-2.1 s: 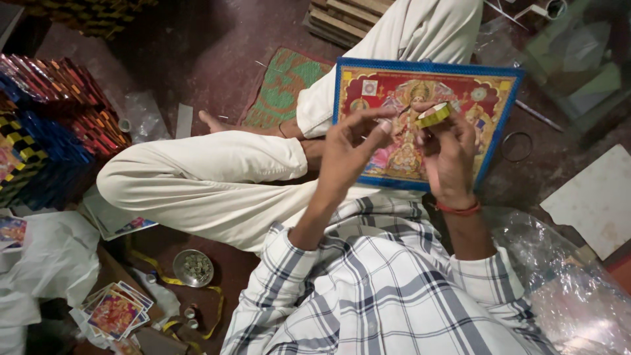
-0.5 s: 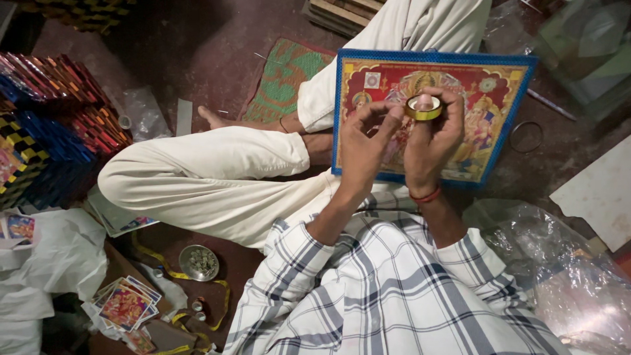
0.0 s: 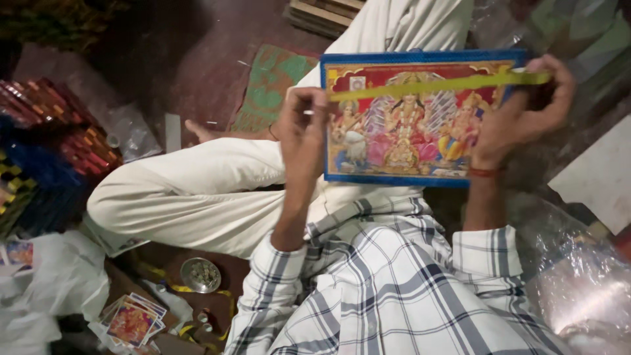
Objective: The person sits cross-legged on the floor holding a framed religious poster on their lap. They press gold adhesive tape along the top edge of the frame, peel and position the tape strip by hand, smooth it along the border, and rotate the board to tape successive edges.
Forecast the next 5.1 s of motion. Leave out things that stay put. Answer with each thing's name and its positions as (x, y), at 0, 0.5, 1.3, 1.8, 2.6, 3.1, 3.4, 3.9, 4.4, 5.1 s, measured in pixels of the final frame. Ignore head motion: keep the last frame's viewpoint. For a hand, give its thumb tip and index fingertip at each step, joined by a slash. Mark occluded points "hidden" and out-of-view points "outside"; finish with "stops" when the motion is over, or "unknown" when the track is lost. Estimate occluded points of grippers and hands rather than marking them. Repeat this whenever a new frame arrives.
blue-framed religious poster: (414, 118) (410, 113) (409, 111) (411, 108) (415, 105) (414, 106) (414, 105) (414, 105) (399, 107) (403, 106)
roll of gold tape: (529, 76) (541, 67) (536, 60) (530, 59) (539, 58) (540, 57) (537, 56) (540, 55) (520, 48) (505, 50)
left hand: (323, 98)/(323, 101) (309, 63)/(314, 69) (311, 53)/(313, 62) (310, 57)/(313, 64) (311, 57)/(315, 65) (312, 59)/(316, 65) (316, 59)/(315, 64) (317, 59)/(326, 51) (306, 66)/(304, 64) (385, 55)/(349, 51)
right hand: (529, 76)/(539, 64) (546, 62)/(528, 69) (541, 53)/(517, 71) (537, 53)/(517, 69) (531, 58)/(529, 59) (530, 60)/(526, 59) (532, 54)/(527, 49) (535, 49)/(517, 61) (520, 41)/(500, 55) (503, 44)/(496, 50)

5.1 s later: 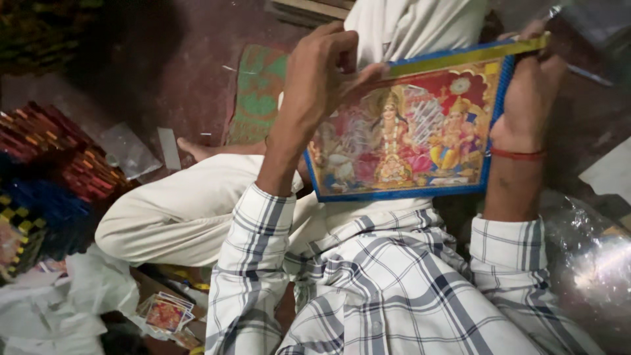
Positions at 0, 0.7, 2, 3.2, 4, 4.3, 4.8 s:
roll of gold tape: (530, 41) (520, 44) (563, 34) (583, 57) (598, 41) (576, 45) (567, 46)
left hand: (381, 68)/(338, 68) (468, 43)/(465, 19) (343, 101)/(338, 67) (306, 82)/(313, 69) (305, 84)/(313, 72) stops
right hand: (529, 35)/(519, 41) (517, 46)/(511, 44) (563, 28)/(549, 29) (606, 58)/(582, 70) (582, 43)/(569, 41) (581, 34)/(558, 45) (561, 44)/(558, 41)

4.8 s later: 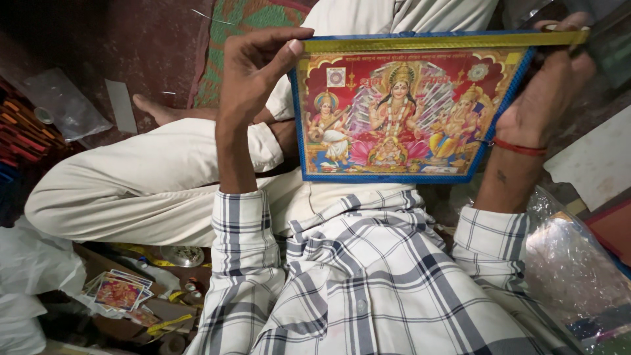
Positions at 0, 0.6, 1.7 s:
roll of gold tape: (566, 35) (554, 34) (534, 26)
left hand: (299, 45)/(307, 34) (299, 46)/(307, 35) (356, 42)/(318, 36)
right hand: (562, 33)/(559, 30) (564, 24)/(540, 33) (527, 23)/(531, 22)

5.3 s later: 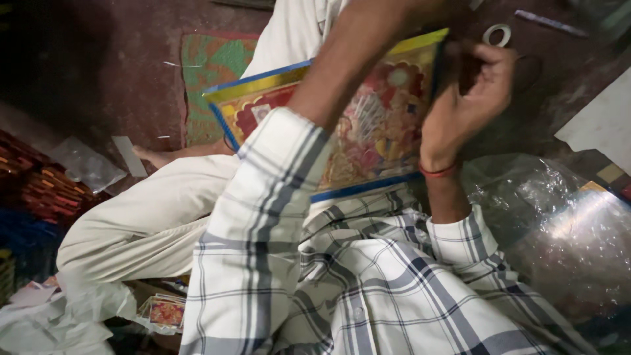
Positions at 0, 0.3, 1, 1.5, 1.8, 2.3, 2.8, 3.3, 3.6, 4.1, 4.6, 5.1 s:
blue-framed religious poster: (340, 120) (336, 117) (329, 127) (319, 135) (323, 136) (322, 138) (323, 140) (341, 125) (380, 62) (346, 106) (370, 88) (370, 88)
roll of gold tape: hidden hidden (162, 79) (148, 84) (152, 82) (152, 87) (147, 91) (146, 93) (192, 141) (253, 164) (271, 124) (321, 66)
right hand: (458, 48)/(472, 48) (462, 63)/(473, 58) (330, 102)/(336, 104) (191, 162)/(189, 146) (299, 123)/(299, 116) (359, 110)/(364, 107) (401, 83)/(414, 79) (434, 79)/(448, 80) outside (308, 17)/outside (322, 101)/(325, 104) (321, 71)/(307, 48)

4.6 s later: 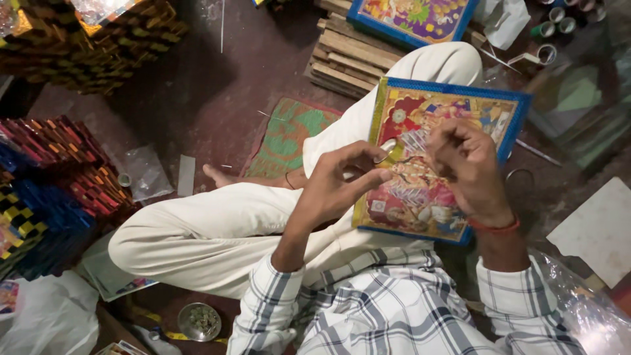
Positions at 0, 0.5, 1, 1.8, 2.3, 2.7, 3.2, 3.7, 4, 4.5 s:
blue-framed religious poster: (436, 160) (436, 160) (436, 160) (436, 160) (436, 160) (436, 160) (443, 153) (441, 154) (441, 155) (446, 148)
roll of gold tape: (389, 152) (427, 126) (421, 117) (442, 105) (571, 105) (549, 110) (548, 104) (543, 102) stops
left hand: (385, 175)/(381, 162) (400, 137)/(401, 117) (399, 122)/(400, 112) (399, 106)/(399, 111) (370, 85)/(371, 90) (379, 88)/(378, 92) (381, 79)/(378, 87) (379, 77)/(376, 86) stops
right hand: (436, 141)/(435, 144) (424, 130)/(422, 113) (415, 118)/(420, 106) (444, 98)/(455, 93) (570, 103)/(583, 85) (547, 111)/(545, 100) (546, 104)/(538, 97) (545, 100)/(533, 96) stops

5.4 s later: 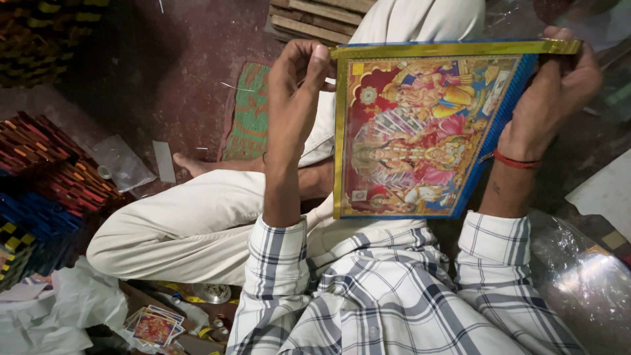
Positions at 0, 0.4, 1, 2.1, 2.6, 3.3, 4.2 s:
blue-framed religious poster: (420, 132) (418, 131) (416, 132) (395, 137) (396, 136) (405, 138) (385, 144)
roll of gold tape: (560, 45) (558, 44) (552, 45) (508, 36) (507, 39) (518, 40) (507, 51)
left hand: (321, 48)/(327, 57) (320, 48)/(329, 59) (327, 47)/(330, 48) (331, 62)/(297, 72) (429, 45)/(380, 36) (497, 51)/(493, 35) (495, 40)/(512, 39)
right hand: (557, 45)/(548, 34) (559, 41)/(546, 35) (554, 40)/(535, 39) (506, 25)/(498, 27) (505, 28)/(497, 27) (522, 38)/(536, 23) (486, 116)/(480, 100)

